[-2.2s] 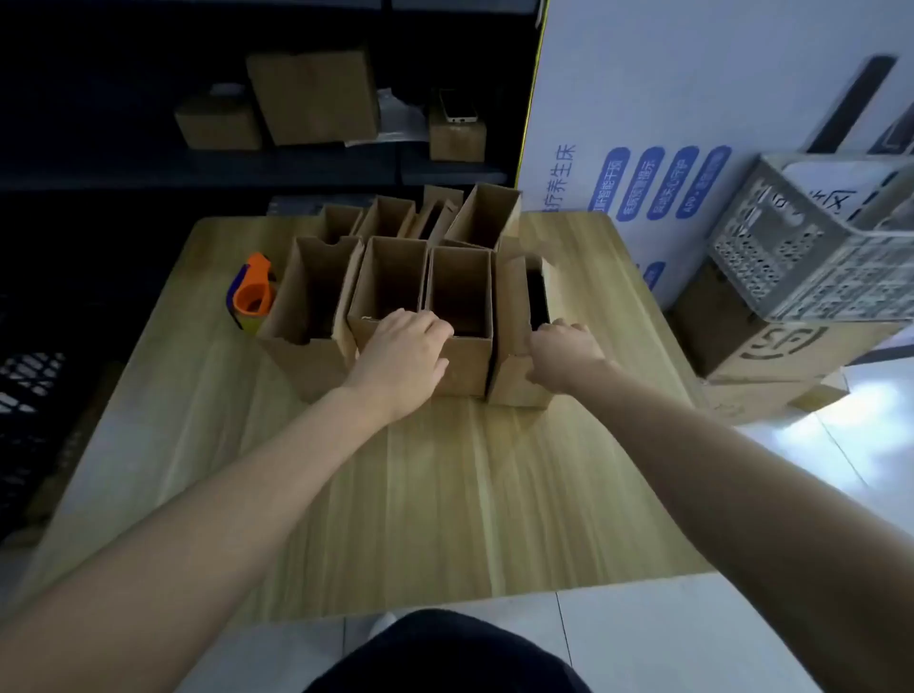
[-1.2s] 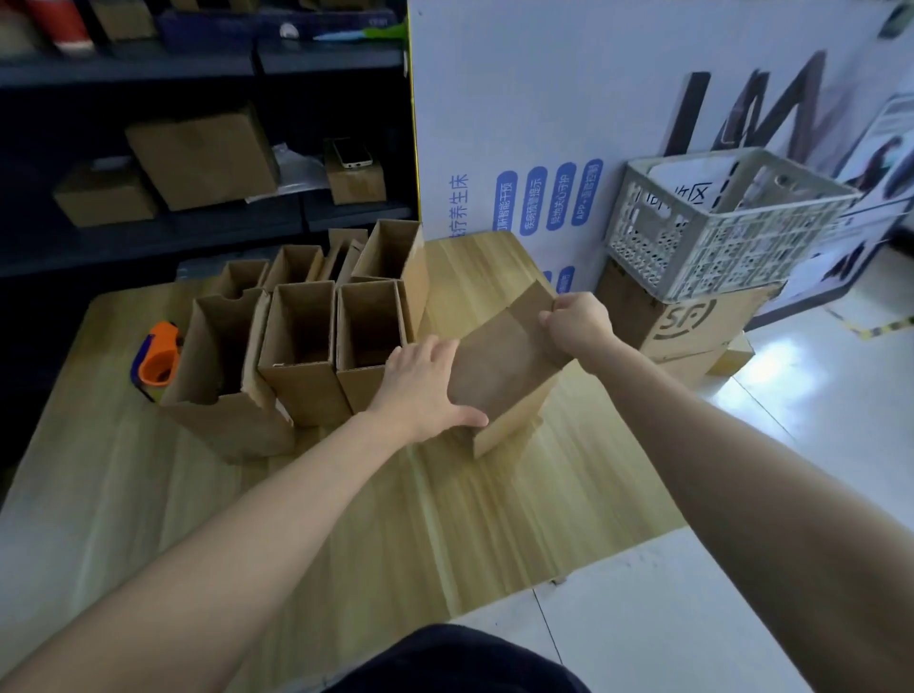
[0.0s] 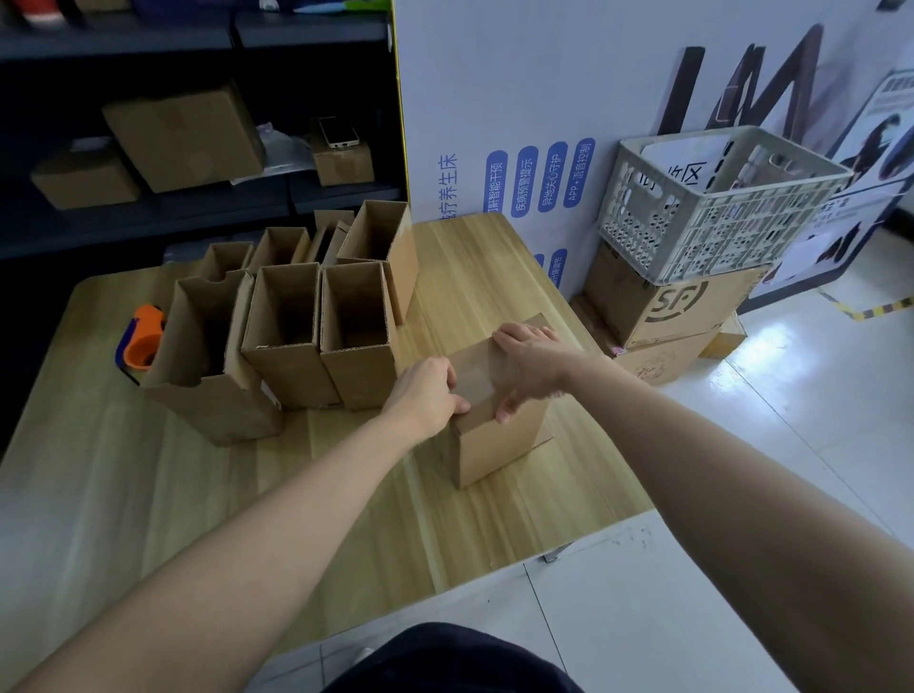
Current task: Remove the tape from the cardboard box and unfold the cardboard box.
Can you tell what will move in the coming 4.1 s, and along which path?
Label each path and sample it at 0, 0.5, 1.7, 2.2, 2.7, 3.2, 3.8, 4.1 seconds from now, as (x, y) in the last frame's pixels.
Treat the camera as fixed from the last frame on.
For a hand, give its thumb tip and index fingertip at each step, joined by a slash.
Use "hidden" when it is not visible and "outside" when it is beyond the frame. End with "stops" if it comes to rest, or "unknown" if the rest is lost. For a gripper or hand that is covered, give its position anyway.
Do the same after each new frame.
brown cardboard box with notched flaps: (497, 412) (494, 410) (481, 450) (485, 454) (522, 417) (486, 396) (482, 390) (479, 387)
strip of clear tape: hidden hidden hidden hidden hidden (469, 384) (460, 362) (457, 355)
left hand: (467, 399)/(453, 373) (489, 426)/(453, 353) (448, 444)/(415, 402) (483, 492)/(456, 439) (502, 447)/(474, 365) (470, 395)/(467, 354) (459, 362)/(448, 346) (456, 359)/(449, 339)
right hand: (491, 418)/(491, 328) (483, 418)/(490, 329) (532, 456)/(535, 413) (571, 461)/(570, 462) (543, 357)/(547, 364) (497, 424)/(492, 328) (477, 396)/(476, 309) (474, 392)/(475, 305)

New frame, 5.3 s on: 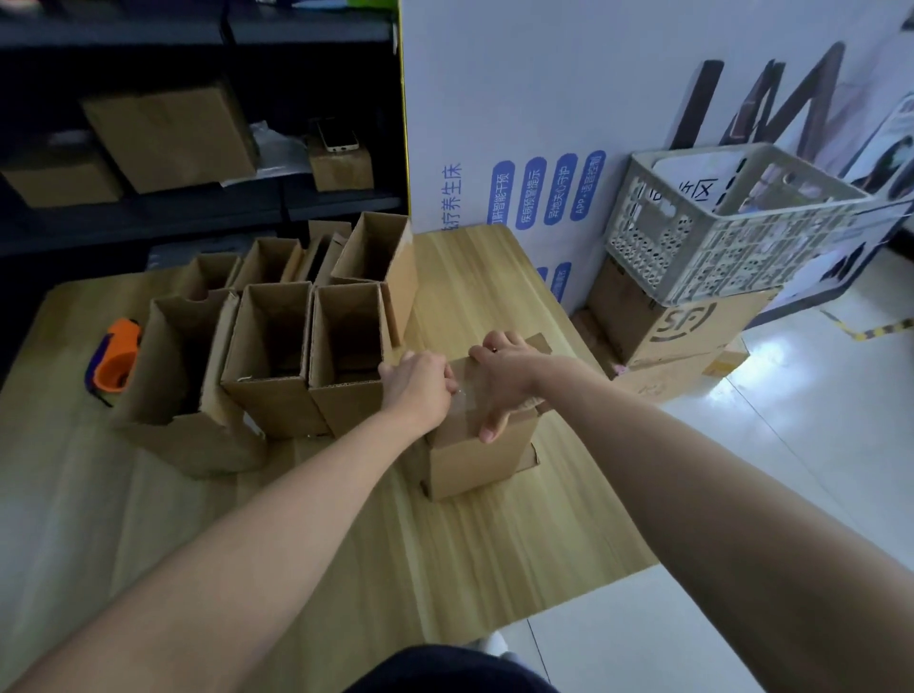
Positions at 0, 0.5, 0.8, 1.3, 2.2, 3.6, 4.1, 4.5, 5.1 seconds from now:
brown cardboard box with notched flaps: (480, 426) (480, 430) (480, 431) (470, 434) (479, 432) (525, 416) (506, 436) (514, 447) (498, 446)
strip of clear tape: (463, 393) (462, 392) (447, 401) (403, 405) (455, 365) (503, 355) (504, 392) (511, 404) (415, 408)
left hand: (455, 377)/(452, 381) (463, 390)/(460, 380) (452, 385)/(454, 391) (399, 390)/(381, 382) (424, 363)/(421, 345) (496, 347)/(494, 350) (491, 385)/(486, 379) (499, 383)/(492, 389) (373, 395)/(366, 393)
right hand: (479, 438)/(469, 351) (476, 439)/(468, 353) (482, 441)/(470, 350) (448, 462)/(421, 351) (482, 435)/(467, 317) (551, 430)/(531, 323) (521, 453)/(520, 358) (527, 467)/(533, 364) (524, 471)/(505, 373)

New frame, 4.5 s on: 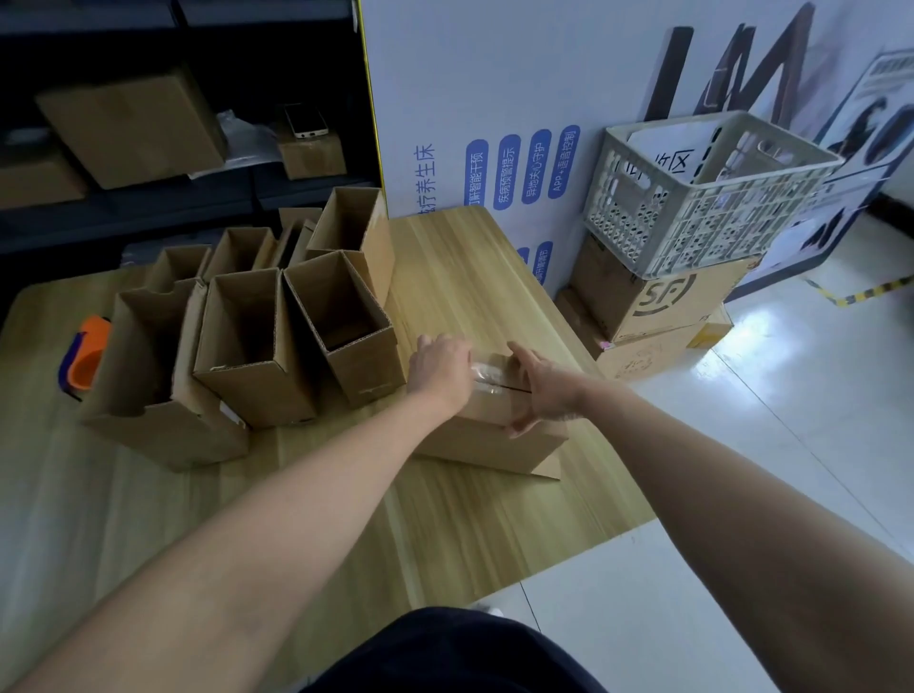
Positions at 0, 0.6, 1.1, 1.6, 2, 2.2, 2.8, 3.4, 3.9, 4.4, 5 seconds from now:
brown cardboard box with notched flaps: (491, 420) (475, 420) (467, 433) (467, 429) (473, 427) (469, 429) (458, 437) (454, 439) (454, 441) (456, 439) (460, 434)
strip of clear tape: (486, 377) (390, 387) (425, 396) (357, 414) (320, 421) (323, 443) (322, 505) (310, 506) (283, 517) (277, 497) (302, 487)
left hand: (473, 358)/(466, 364) (347, 377)/(340, 375) (447, 401)/(414, 389) (327, 420)/(320, 413) (286, 422)/(263, 419) (291, 436)/(282, 437) (309, 528)/(304, 508) (265, 511)/(259, 498) (263, 516)/(264, 516) (260, 497)/(251, 490) (293, 439)/(295, 424)
right hand: (504, 438)/(508, 338) (501, 443)/(481, 349) (471, 459)/(460, 364) (477, 455)/(458, 369) (493, 450)/(463, 365) (486, 453)/(456, 365) (459, 463)/(433, 372) (451, 467)/(427, 376) (449, 468)/(426, 377) (450, 464)/(428, 375) (438, 456)/(423, 371)

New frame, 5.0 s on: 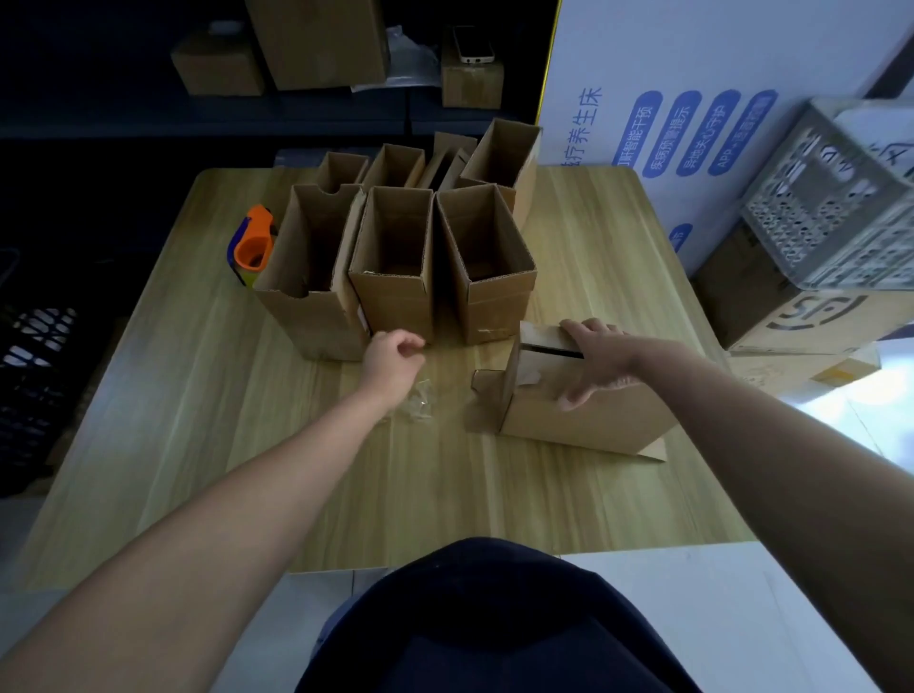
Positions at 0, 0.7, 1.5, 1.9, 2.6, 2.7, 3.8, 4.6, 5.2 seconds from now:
brown cardboard box with notched flaps: (583, 394) (612, 393) (643, 391) (648, 392) (659, 377) (660, 375) (661, 397) (619, 400) (630, 365)
left hand: (420, 356)/(423, 343) (552, 375)/(538, 344) (593, 353)/(552, 338) (583, 352)/(550, 344) (569, 309)/(566, 320) (569, 304)/(560, 308) (586, 356)/(589, 341) (558, 409)/(579, 373) (571, 396)/(580, 349)
right hand: (558, 409)/(555, 324) (615, 349)/(625, 331) (668, 342)/(656, 316) (658, 346)/(726, 324) (680, 378)/(709, 364) (696, 372)/(708, 361) (685, 401)/(715, 389) (630, 447)/(639, 389) (640, 408)/(645, 347)

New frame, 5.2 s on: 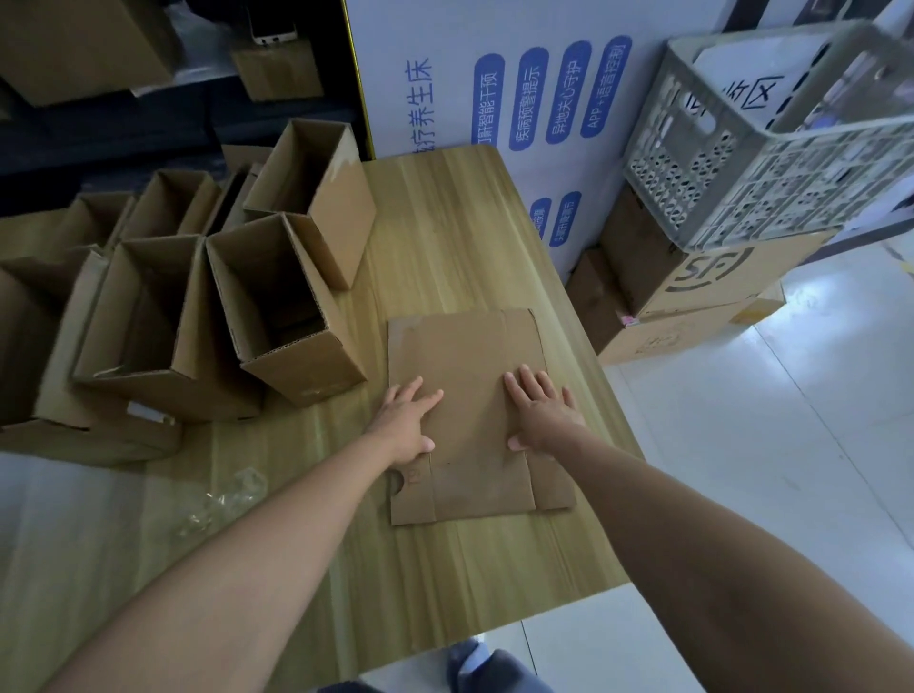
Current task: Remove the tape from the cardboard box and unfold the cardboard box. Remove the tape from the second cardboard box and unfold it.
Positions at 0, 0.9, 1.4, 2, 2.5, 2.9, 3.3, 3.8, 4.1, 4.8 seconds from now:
brown cardboard box with notched flaps: (471, 414) (470, 390) (375, 478) stops
plain brown cardboard box: (284, 307) (284, 307) (285, 316) (268, 260) (375, 381) (384, 407) stops
strip of clear tape with paper residue: hidden hidden hidden (160, 324) (160, 324) (226, 372) (281, 411) (289, 410) (284, 420) (261, 443)
left hand: (430, 445)/(439, 385) (420, 409)/(423, 376) (228, 391)/(217, 352) (237, 384)/(105, 257) (308, 450)/(280, 323) (311, 421)/(321, 371) (280, 380)/(278, 388) (306, 380)/(315, 382) (294, 389)/(293, 401) (240, 426)/(239, 425)
right hand: (512, 440)/(511, 368) (497, 400)/(491, 358) (305, 353)/(277, 322) (232, 176)/(265, 193) (332, 428)/(324, 284) (352, 452)/(351, 328) stops

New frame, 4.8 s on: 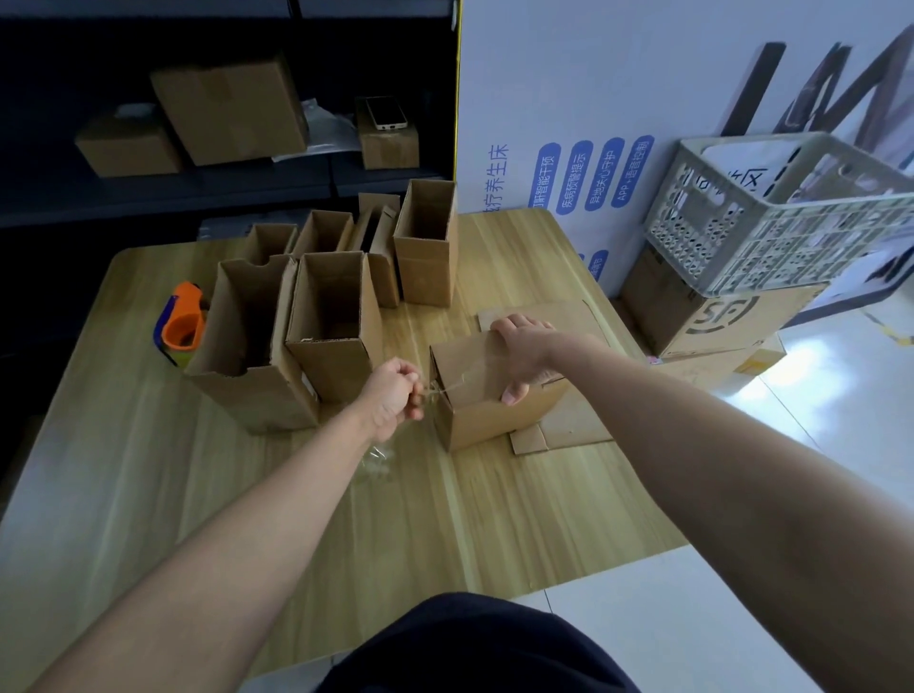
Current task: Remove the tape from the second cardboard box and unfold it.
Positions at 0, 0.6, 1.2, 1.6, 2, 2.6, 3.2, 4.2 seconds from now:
plain brown cardboard box: (496, 386) (496, 386) (490, 355) (464, 382) (469, 395) (507, 382) (506, 385) (498, 343)
strip of clear tape with paper residue: (436, 390) (429, 404) (469, 323) (440, 336) (436, 356) (471, 345) (452, 344) (401, 318)
left hand: (411, 382)/(420, 376) (440, 391)/(427, 412) (454, 324)/(448, 325) (416, 333)/(423, 329) (412, 338)/(420, 334) (481, 324)/(435, 328) (438, 329)/(446, 325) (343, 324)/(352, 313)
right hand: (503, 404)/(491, 320) (506, 406)/(490, 322) (475, 366)/(470, 256) (499, 402)/(509, 320) (474, 415)/(480, 331) (523, 417)/(521, 331) (522, 415)/(518, 332) (511, 367)/(498, 269)

